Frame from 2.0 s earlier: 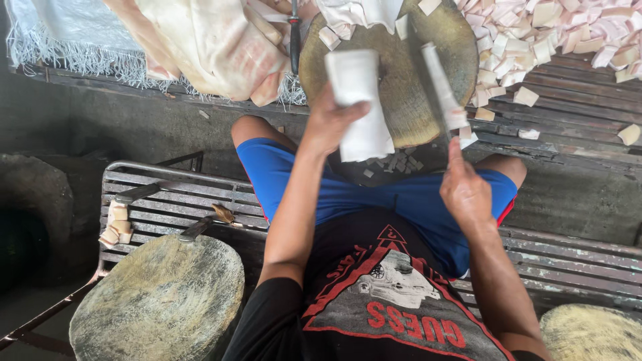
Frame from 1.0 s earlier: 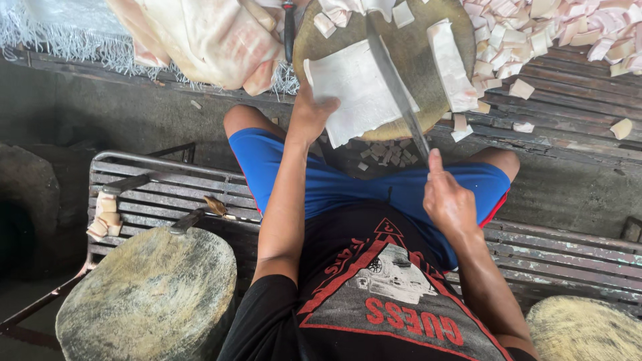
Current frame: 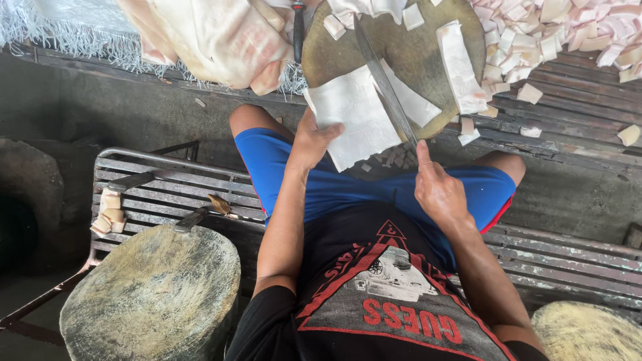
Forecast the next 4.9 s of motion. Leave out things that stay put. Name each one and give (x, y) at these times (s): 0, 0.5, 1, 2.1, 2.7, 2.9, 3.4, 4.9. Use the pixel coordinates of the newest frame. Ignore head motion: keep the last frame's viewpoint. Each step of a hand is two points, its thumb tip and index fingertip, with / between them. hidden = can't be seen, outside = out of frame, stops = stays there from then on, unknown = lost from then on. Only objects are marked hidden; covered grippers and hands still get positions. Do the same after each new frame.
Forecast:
long machete knife: (392, 100) (399, 110) (450, 91) (526, 92) (422, 88) (420, 89) (428, 90) (420, 107)
broad white piece of pork skin: (353, 115) (351, 124) (397, 93) (392, 94) (397, 99) (421, 120) (384, 97) (374, 91)
white pork skin strip: (411, 97) (414, 100) (463, 82) (456, 78) stops
left hand: (343, 126)/(332, 99) (341, 129)/(331, 103) (381, 91)/(391, 61) (354, 94)/(345, 90) (399, 86)/(392, 83) (410, 117)/(415, 108) (371, 100)/(355, 85) (360, 88)/(361, 74)
right hand: (422, 173)/(424, 140) (420, 183)/(426, 149) (463, 167)/(474, 132) (454, 170)/(473, 139) (439, 163)/(446, 128) (435, 154)/(438, 143) (439, 168)/(452, 136) (439, 169)/(444, 134)

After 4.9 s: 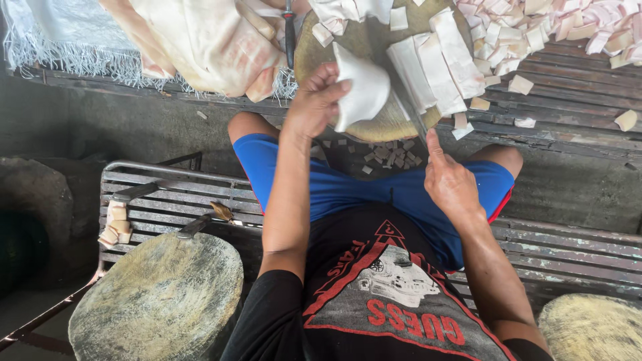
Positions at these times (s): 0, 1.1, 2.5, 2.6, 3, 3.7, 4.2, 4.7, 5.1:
long machete knife: (409, 102) (440, 90) (525, 105) (523, 102) (510, 104) (479, 92) (463, 83) (471, 86) (474, 100)
broad white piece of pork skin: (361, 88) (369, 90) (418, 92) (415, 92) (405, 100) (401, 98) (353, 46) (363, 47) (363, 47)
long pinkish pork skin strip: (457, 53) (457, 53) (486, 47) (487, 47) (473, 69) (448, 61) hidden hidden hidden
white pork skin strip: (439, 75) (439, 75) (466, 79) (465, 79) (453, 93) (440, 92) (408, 44) outside (429, 91)
white pork skin strip: (407, 76) (401, 77) (435, 89) (433, 91) (423, 100) (418, 98) (391, 68) (363, 37) (363, 37)
left hand: (347, 86)/(347, 72) (352, 103)/(336, 93) (389, 101)/(485, 56) (392, 96)/(492, 60) (391, 101)/(462, 57) (400, 77)/(422, 70) (350, 21)/outside outside (403, 116)/(428, 96)
right hand: (432, 164)/(434, 128) (424, 161)/(432, 128) (500, 173)/(530, 144) (497, 170)/(528, 142) (488, 170)/(516, 144) (466, 159)/(492, 128) (455, 149)/(476, 115) (459, 153)/(484, 120) (467, 170)/(491, 138)

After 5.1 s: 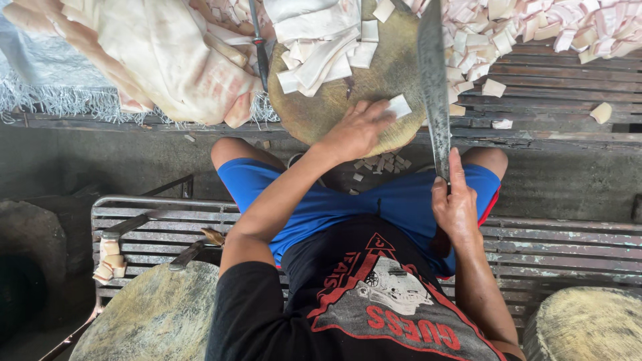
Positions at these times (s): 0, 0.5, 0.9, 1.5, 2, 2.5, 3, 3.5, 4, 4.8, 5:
long machete knife: (437, 112) (433, 106) (461, 109) (452, 117) (451, 114) (449, 114) (454, 119) (405, 137) (471, 102) (438, 109) (441, 113)
white pork skin strip: (391, 108) (391, 114) (399, 118) (391, 127) (383, 130) (386, 128) (383, 128) (375, 130) hidden hidden hidden
white pork skin strip: hidden hidden hidden hidden hidden hidden hidden hidden hidden (329, 51) (319, 43)
left hand: (372, 133)/(393, 113) (365, 130)/(382, 112) (376, 136)/(389, 112) (375, 141)/(385, 113) (367, 148)/(370, 117) (373, 141)/(373, 117) (377, 142)/(375, 116) (317, 94)/(306, 63) (325, 89)/(313, 51) (326, 56)/(318, 47) (315, 54)/(321, 39)
right hand: (440, 180)/(458, 148) (445, 190)/(457, 160) (463, 188)/(483, 162) (459, 196)/(475, 166) (456, 193)/(474, 166) (454, 193)/(469, 168) (451, 202)/(472, 180) (437, 214)/(442, 184) (474, 173)/(487, 143) (445, 176)/(459, 145) (447, 177)/(461, 148)

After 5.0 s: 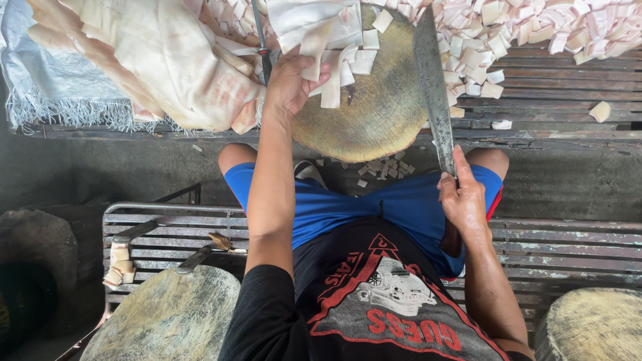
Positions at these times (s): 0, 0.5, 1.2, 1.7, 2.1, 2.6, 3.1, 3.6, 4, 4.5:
long machete knife: (437, 112) (443, 112) (456, 105) (421, 117) (429, 118) (399, 131) (410, 132) (381, 151) (460, 98) (448, 119)
white pork skin strip: (316, 48) (389, 113) (380, 120) (374, 125) (375, 123) (368, 127) (370, 126) (370, 126) hidden hidden
white pork skin strip: (331, 82) (331, 82) (331, 82) (331, 82) (331, 82) (331, 82) (331, 82) (331, 82) (338, 66) (392, 124)
left hand: (313, 59)/(319, 45) (363, 136)/(384, 116) (360, 146)/(363, 124) (348, 142)/(359, 131) (349, 138)/(359, 132) (343, 137)/(351, 132) (342, 133)/(348, 130) (322, 95)/(306, 79) (337, 89)/(323, 62) (373, 129)/(381, 113)
right hand: (446, 175)/(459, 146) (452, 184)/(465, 155) (454, 186)/(470, 162) (435, 193)/(443, 166) (439, 197)/(450, 171) (423, 205)/(425, 175) (426, 208)/(432, 180) (426, 218)/(424, 187) (467, 173)/(478, 145) (456, 188)/(466, 159)

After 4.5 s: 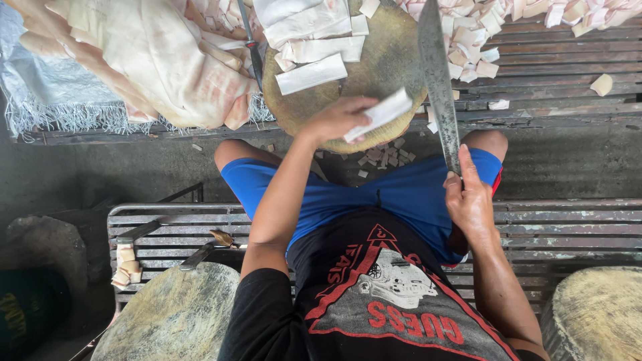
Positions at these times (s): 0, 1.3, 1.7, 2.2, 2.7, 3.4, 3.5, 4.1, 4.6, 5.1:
long machete knife: (442, 105) (440, 103) (439, 105) (414, 114) (384, 144) (443, 96) (449, 90) (447, 94) (432, 103) (398, 114)
broad white piece of pork skin: (311, 74) (311, 74) (311, 74) (311, 74) (318, 76) (377, 112) (382, 113) (372, 121) stops
left hand: (366, 120)/(374, 103) (360, 123)/(365, 113) (364, 122)/(361, 111) (365, 122)/(354, 111) (308, 94)/(302, 73) (394, 125)/(385, 98) (397, 126)/(389, 98) (360, 143)/(357, 116) (354, 147)/(351, 112) (359, 139)/(354, 119)
right hand: (453, 177)/(463, 146) (444, 187)/(458, 160) (444, 185)/(460, 161) (430, 196)/(437, 167) (433, 206)/(430, 177) (454, 168)/(465, 138) (459, 169)/(473, 139) (454, 185)/(470, 159) (440, 185)/(451, 164) (427, 188)/(429, 161)

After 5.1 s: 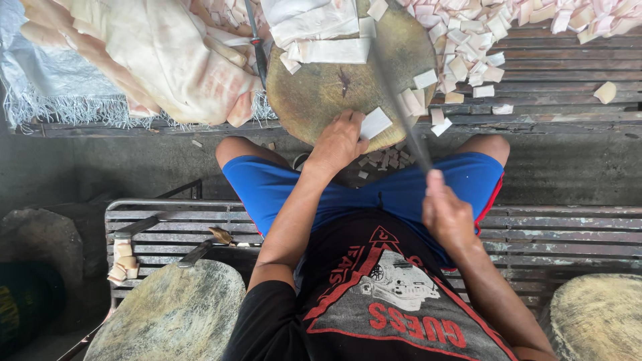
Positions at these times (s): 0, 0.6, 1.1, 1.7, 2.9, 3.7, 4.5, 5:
long machete knife: (403, 118) (396, 127) (446, 98) (456, 95) (453, 97) (457, 101) (401, 114) (388, 123)
long pinkish pork skin strip: (330, 51) (330, 51) (336, 55) (364, 74) (382, 120) (376, 123) stops
left hand: (363, 142)/(359, 122) (331, 111)/(322, 80) (319, 69)/(321, 38) (363, 80)/(365, 65) (363, 130)/(366, 118) (360, 129)/(360, 120) (365, 121)/(363, 117) (368, 130)/(358, 121)
right hand: (430, 193)/(433, 166) (430, 200)/(430, 169) (459, 170)/(468, 141) (462, 167)/(475, 137) (451, 183)/(467, 156) (456, 188)/(476, 162) (434, 191)/(435, 162) (424, 197)/(424, 166)

